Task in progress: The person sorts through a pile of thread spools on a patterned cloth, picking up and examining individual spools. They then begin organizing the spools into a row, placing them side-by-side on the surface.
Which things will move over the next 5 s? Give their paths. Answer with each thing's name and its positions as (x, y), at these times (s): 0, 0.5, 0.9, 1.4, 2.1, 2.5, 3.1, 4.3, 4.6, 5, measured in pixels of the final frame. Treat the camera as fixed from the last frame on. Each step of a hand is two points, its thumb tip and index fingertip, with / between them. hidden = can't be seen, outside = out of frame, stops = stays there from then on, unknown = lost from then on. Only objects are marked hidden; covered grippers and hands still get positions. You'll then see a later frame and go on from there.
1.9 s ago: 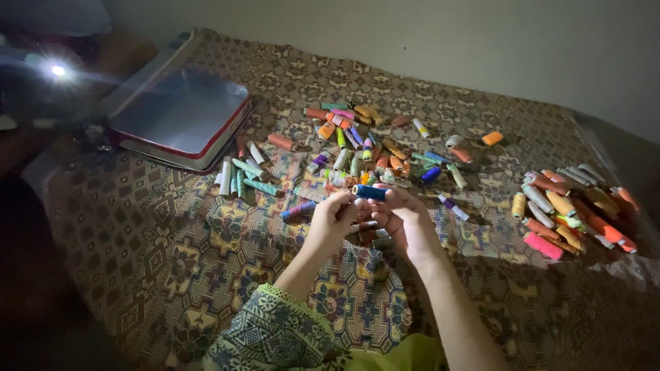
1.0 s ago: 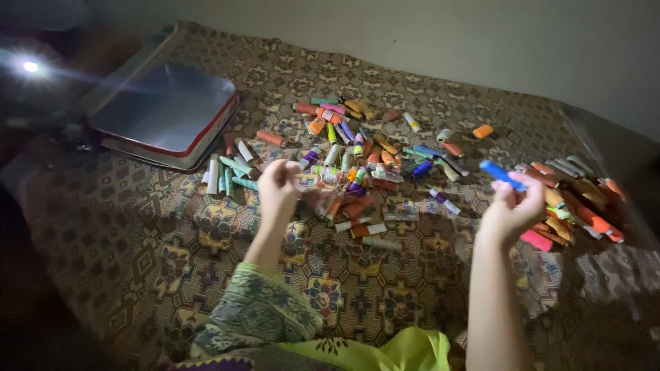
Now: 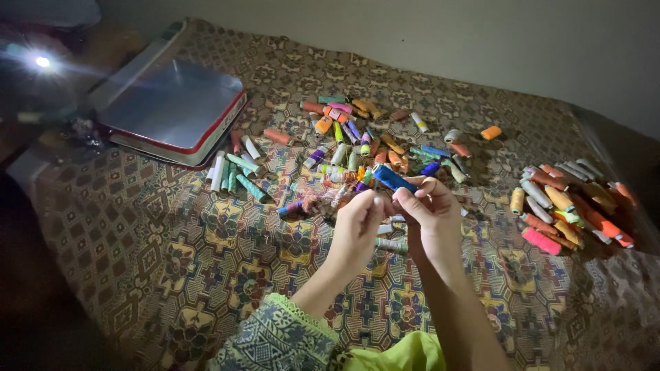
blue thread spool: (394, 180) (394, 196) (393, 216) (380, 194) (370, 233) (371, 218) (366, 234) (372, 205) (388, 200) (363, 238)
left hand: (381, 200)/(385, 213) (371, 210)/(372, 219) (376, 211)/(368, 223) (363, 207)/(360, 217) (346, 201)/(344, 208) (353, 201)/(357, 209) (357, 202)/(353, 215) (354, 206)/(361, 205) (360, 208)/(369, 207) (355, 207)/(361, 206)
right hand: (405, 194)/(419, 198) (405, 209)/(403, 196) (388, 223)/(387, 214) (380, 208)/(382, 199) (383, 241)/(382, 231) (381, 231)/(384, 224) (377, 253)/(375, 239) (383, 214)/(389, 208) (384, 209)/(388, 202) (377, 237)/(376, 227)

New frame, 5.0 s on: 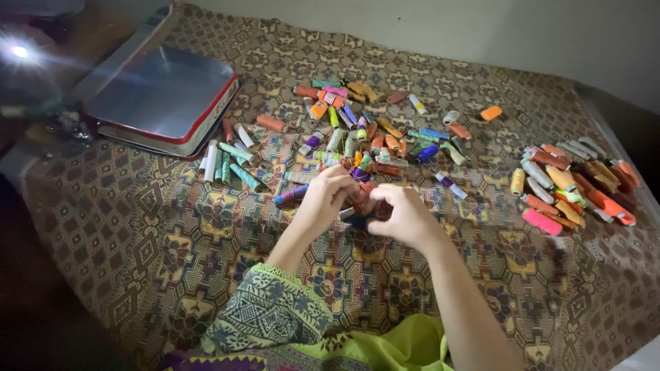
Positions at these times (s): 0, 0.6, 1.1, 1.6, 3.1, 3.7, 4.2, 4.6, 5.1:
blue thread spool: (358, 221) (359, 218) (360, 216) (428, 152) (358, 193) (375, 201) (362, 173) (363, 179) (373, 188)
left hand: (349, 190)/(355, 189) (354, 197)/(364, 195) (357, 191)/(363, 184) (331, 177)/(334, 174) (351, 201)/(361, 194) (355, 203)/(360, 194) (358, 187)/(359, 180) (356, 192)/(363, 186) (350, 196)/(357, 183)
right hand: (372, 219)/(370, 209) (373, 209)/(374, 201) (376, 222)/(380, 213) (439, 167)/(446, 166) (375, 201)/(380, 194) (365, 211)/(369, 196) (379, 187)/(379, 179) (367, 190)/(367, 177) (358, 186)/(373, 206)

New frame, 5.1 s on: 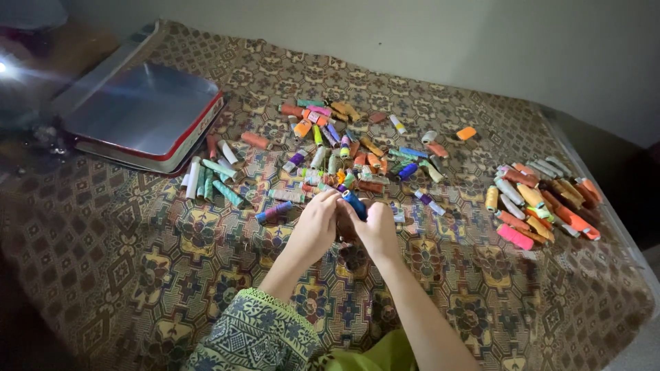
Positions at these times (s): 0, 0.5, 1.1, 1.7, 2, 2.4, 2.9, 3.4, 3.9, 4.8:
blue thread spool: (355, 204) (354, 209) (457, 183) (537, 216) (534, 211) (537, 211) (514, 204) (503, 214) (531, 213) (510, 209)
indigo thread spool: (407, 171) (407, 171) (407, 171) (407, 171) (407, 171) (407, 171) (407, 171) (407, 171) (414, 166) (332, 183)
left hand: (332, 212)/(340, 200) (330, 216)/(342, 199) (403, 206)/(405, 196) (505, 230)/(517, 201) (495, 232)/(518, 206) (505, 230)/(509, 207) (455, 214)/(459, 186) (395, 177)/(403, 161) (403, 172)/(399, 154) (336, 191)/(328, 174)
right hand: (341, 202)/(355, 222) (344, 206)/(353, 211) (468, 182)/(458, 191) (542, 222)/(551, 212) (540, 222)/(554, 217) (543, 219)/(557, 213) (510, 203)/(522, 201) (492, 217)/(509, 202) (528, 213)/(539, 210) (345, 189)/(338, 171)

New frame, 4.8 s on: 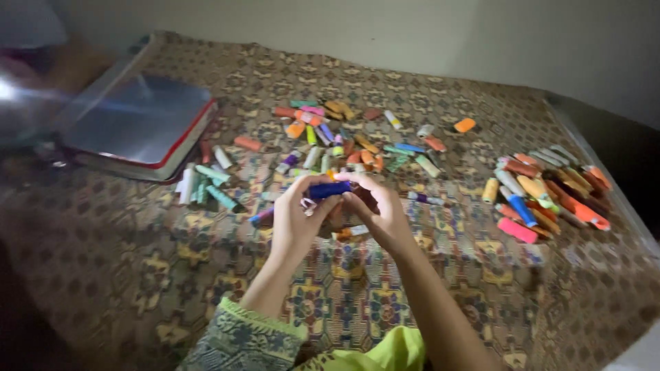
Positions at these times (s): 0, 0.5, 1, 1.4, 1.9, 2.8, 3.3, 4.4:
indigo thread spool: (329, 190) (317, 186) (299, 185) (306, 184) (315, 186) (321, 199) (359, 220) (357, 207)
left hand: (337, 197)/(328, 180) (330, 192)/(318, 185) (302, 182)/(309, 182) (305, 181)/(311, 183) (316, 183)/(319, 183) (328, 192)/(337, 188) (359, 217)/(363, 223) (348, 205)/(349, 208)
right hand: (344, 195)/(338, 177) (359, 187)/(360, 183) (335, 217)/(339, 214) (357, 199)/(356, 199) (440, 189)/(462, 188) (342, 209)/(348, 192) (348, 215)/(349, 208) (380, 192)/(366, 198)

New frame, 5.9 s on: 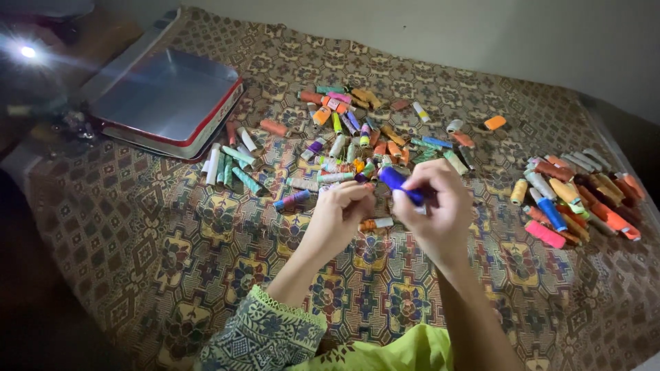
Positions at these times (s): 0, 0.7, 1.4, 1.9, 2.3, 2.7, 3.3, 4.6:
indigo thread spool: (401, 185) (377, 218) (391, 191) (384, 190) (378, 210) (361, 217) (358, 220) (369, 181)
left hand: (366, 202)/(367, 200) (356, 200)/(361, 203) (372, 214)/(379, 211) (362, 208)/(366, 204) (358, 198)/(362, 200) (358, 205)/(365, 200) (351, 200)/(361, 191) (354, 193)/(359, 187)
right hand: (399, 193)/(407, 184) (375, 226)/(375, 218) (388, 198)/(399, 196) (386, 197)/(393, 188) (375, 224)/(381, 210) (372, 227)/(368, 218) (374, 230)/(371, 221) (382, 186)/(383, 181)

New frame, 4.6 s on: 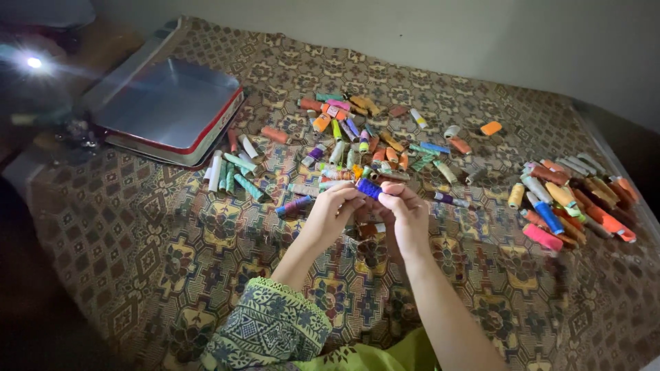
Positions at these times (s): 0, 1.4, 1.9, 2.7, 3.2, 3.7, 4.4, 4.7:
indigo thread spool: (372, 191) (388, 207) (402, 198) (585, 223) (580, 230) (574, 229) stops
thin light blue thread spool: (434, 147) (434, 147) (434, 147) (434, 147) (434, 147) (434, 147) (398, 129) (396, 133)
left hand: (358, 203)/(363, 197) (352, 215)/(365, 202) (352, 210)/(367, 206) (390, 263)/(389, 242) (390, 224)/(395, 218) (508, 231)/(517, 213) (435, 154)/(432, 139) (513, 184)/(519, 163)
right hand: (386, 197)/(386, 191) (362, 205)/(386, 217) (411, 193)/(407, 197) (586, 228)/(600, 224) (583, 229)/(597, 229) (563, 229)/(591, 224) (562, 225)/(590, 218) (559, 222)/(589, 215)

